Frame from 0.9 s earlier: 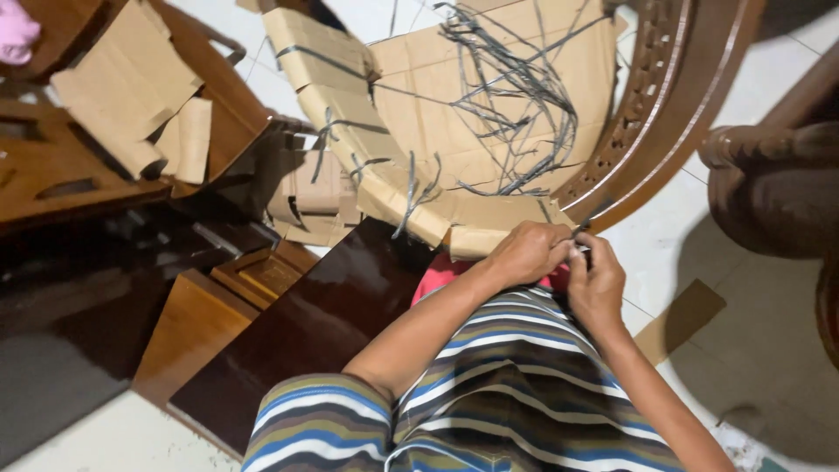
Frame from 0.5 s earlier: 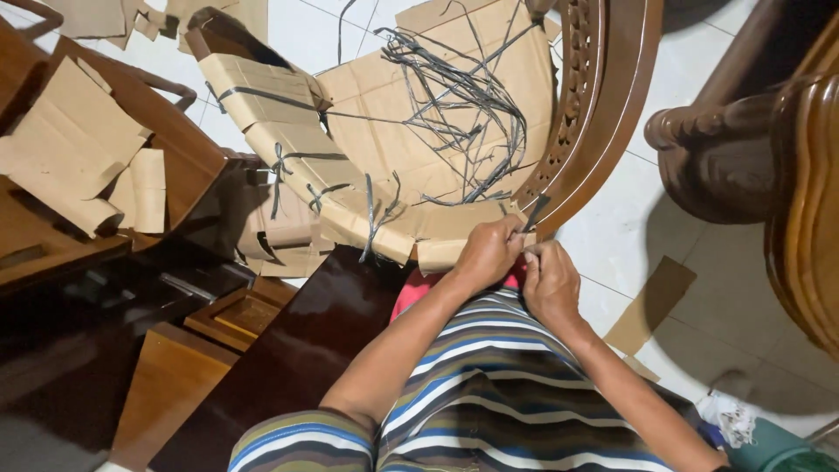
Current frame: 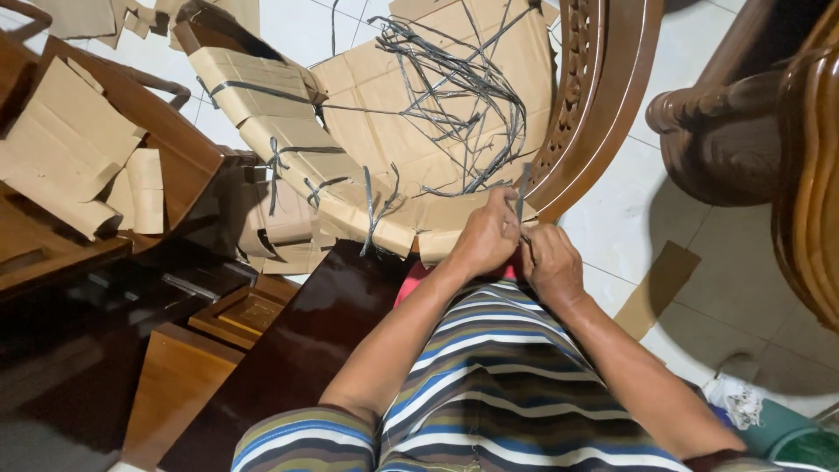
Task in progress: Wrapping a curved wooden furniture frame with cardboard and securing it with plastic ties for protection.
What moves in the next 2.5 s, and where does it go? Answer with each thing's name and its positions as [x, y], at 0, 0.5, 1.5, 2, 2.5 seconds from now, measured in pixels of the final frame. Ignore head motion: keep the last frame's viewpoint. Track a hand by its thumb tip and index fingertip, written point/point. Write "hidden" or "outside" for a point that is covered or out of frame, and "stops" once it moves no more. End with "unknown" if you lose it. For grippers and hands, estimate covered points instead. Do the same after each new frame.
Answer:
gray plastic tie: [520, 214] [513, 224] [518, 225] [520, 231] [511, 227]
left hand: [513, 226]/[515, 198] [513, 236]/[515, 230] [509, 239]/[511, 233] [489, 230]/[488, 212] [487, 253]/[477, 227]
right hand: [523, 239]/[522, 235] [520, 239]/[516, 239] [522, 240]/[523, 238] [533, 273]/[539, 275] [524, 261]/[513, 216]

